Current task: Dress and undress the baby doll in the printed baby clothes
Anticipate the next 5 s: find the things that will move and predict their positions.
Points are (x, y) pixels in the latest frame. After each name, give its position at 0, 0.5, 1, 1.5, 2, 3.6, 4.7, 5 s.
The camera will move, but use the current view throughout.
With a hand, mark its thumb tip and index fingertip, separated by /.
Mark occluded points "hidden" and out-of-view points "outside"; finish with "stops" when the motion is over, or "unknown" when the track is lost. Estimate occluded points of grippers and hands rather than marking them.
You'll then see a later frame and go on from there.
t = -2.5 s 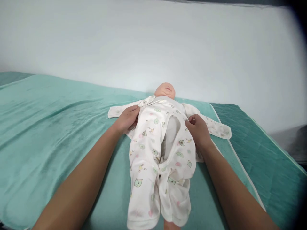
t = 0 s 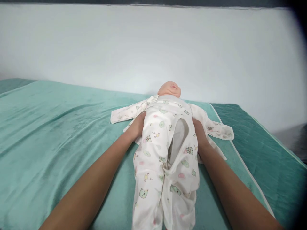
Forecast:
printed baby pants: (164, 160) (164, 157) (162, 158) (162, 153) (163, 150) (169, 150) (171, 159) (171, 159)
printed baby shirt: (195, 112) (195, 112) (195, 112) (195, 112) (195, 112) (195, 112) (202, 131) (209, 137)
left hand: (154, 116)/(156, 115) (149, 116)/(152, 111) (152, 105)/(154, 106) (157, 104)/(153, 107) (157, 100)/(152, 102) (159, 149)/(161, 137) (134, 142)/(126, 130) (128, 137)/(125, 137)
right hand: (182, 123)/(178, 122) (186, 121)/(184, 118) (180, 110)/(176, 106) (169, 105)/(173, 109) (169, 99)/(173, 103) unknown

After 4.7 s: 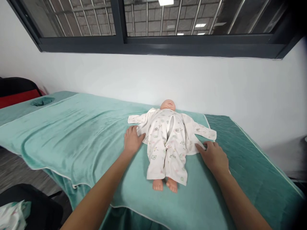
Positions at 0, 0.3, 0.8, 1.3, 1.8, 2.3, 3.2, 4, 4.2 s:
printed baby pants: (166, 144) (166, 144) (166, 144) (167, 142) (166, 144) (166, 146) (167, 152) stops
printed baby shirt: (187, 128) (188, 129) (167, 119) (166, 120) stops
left hand: (144, 133)/(139, 126) (140, 131)/(138, 131) (137, 130)/(137, 131) (136, 131)/(137, 131) (136, 131)/(137, 131) (137, 131)/(138, 131) (137, 131)/(137, 130) (136, 126)/(136, 128) (133, 125)/(134, 127)
right hand: (199, 144)/(203, 146) (202, 137)/(205, 139) (176, 153)/(173, 148) (165, 173)/(161, 176) (169, 186)/(163, 184) (181, 182)/(178, 177) (192, 153)/(191, 153) (171, 115)/(175, 123) (177, 111)/(177, 118)

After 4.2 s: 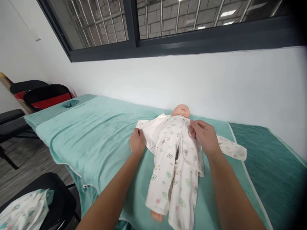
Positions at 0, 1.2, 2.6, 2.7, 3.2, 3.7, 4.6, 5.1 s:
printed baby shirt: (177, 131) (181, 138) stops
left hand: (141, 130)/(142, 133) (182, 115)/(182, 117) (186, 115)/(187, 116) (185, 116)/(187, 116) (183, 118)/(186, 115) (183, 117)/(185, 116) stops
right hand: (190, 121)/(191, 129) (188, 120)/(186, 119) (185, 119)/(183, 117) (185, 120)/(183, 116) (185, 119)/(184, 117) (186, 119)/(184, 117) (188, 119)/(185, 119) (188, 117)/(185, 120)

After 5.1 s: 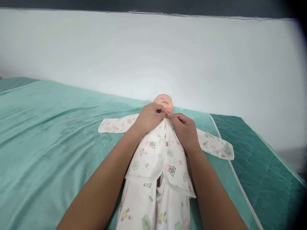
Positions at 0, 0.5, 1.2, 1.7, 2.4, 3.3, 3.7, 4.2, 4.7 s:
left hand: (163, 114)/(169, 116) (161, 111)/(165, 114) (160, 118)/(168, 114) (160, 118)/(167, 116) (159, 118)/(165, 121) (156, 128)/(163, 125) (160, 125)/(163, 125) (159, 124)/(160, 126) (160, 124)/(162, 128)
right hand: (171, 115)/(167, 119) (170, 116)/(166, 121) (171, 120)/(168, 116) (173, 122)/(168, 120) (170, 120)/(162, 119) (167, 128)/(170, 129) (166, 126)/(168, 129) (169, 125)/(166, 126) (160, 130)/(164, 128)

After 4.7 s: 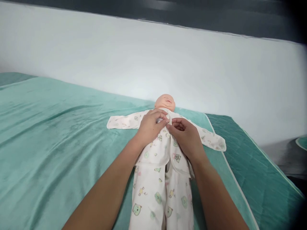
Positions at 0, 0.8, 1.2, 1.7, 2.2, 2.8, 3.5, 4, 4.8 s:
left hand: (167, 120)/(169, 122) (172, 120)/(170, 126) (172, 123)/(172, 125) (167, 125)/(167, 129) (171, 140)/(169, 140) (179, 135)/(175, 138) (174, 133)/(171, 138) (174, 133)/(170, 139) (175, 138)/(172, 142)
right hand: (168, 124)/(170, 123) (167, 126)/(169, 123) (167, 129)/(167, 122) (169, 131)/(173, 124) (172, 146)/(176, 147) (180, 137)/(181, 144) (177, 135)/(176, 132) (176, 139)/(174, 135) (169, 141)/(171, 138)

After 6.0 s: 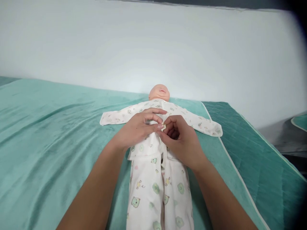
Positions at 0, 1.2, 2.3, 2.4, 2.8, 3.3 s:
left hand: (165, 125)/(165, 130) (164, 124)/(164, 131) (160, 124)/(163, 122) (159, 122)/(163, 119) (149, 120)/(157, 123) (107, 128)/(107, 114)
right hand: (160, 133)/(164, 126) (168, 126)/(164, 123) (167, 126)/(163, 124) (169, 125)/(165, 123) (183, 119)/(182, 109) (210, 133)/(215, 125)

